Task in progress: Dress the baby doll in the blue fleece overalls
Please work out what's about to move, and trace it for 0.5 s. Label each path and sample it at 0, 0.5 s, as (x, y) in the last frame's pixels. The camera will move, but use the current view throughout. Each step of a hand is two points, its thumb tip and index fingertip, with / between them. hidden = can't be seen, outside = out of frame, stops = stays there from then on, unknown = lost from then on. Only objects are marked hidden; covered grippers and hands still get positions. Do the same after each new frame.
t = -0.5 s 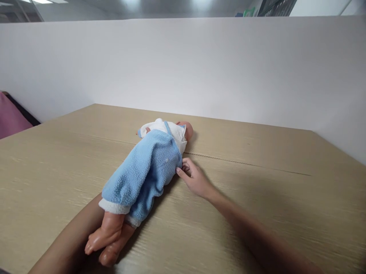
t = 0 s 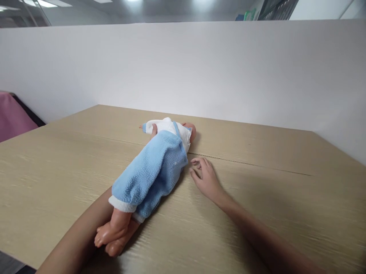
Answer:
baby doll in blue fleece overalls: (163, 169) (171, 168)
right hand: (193, 170)/(191, 164) (222, 195)/(221, 194)

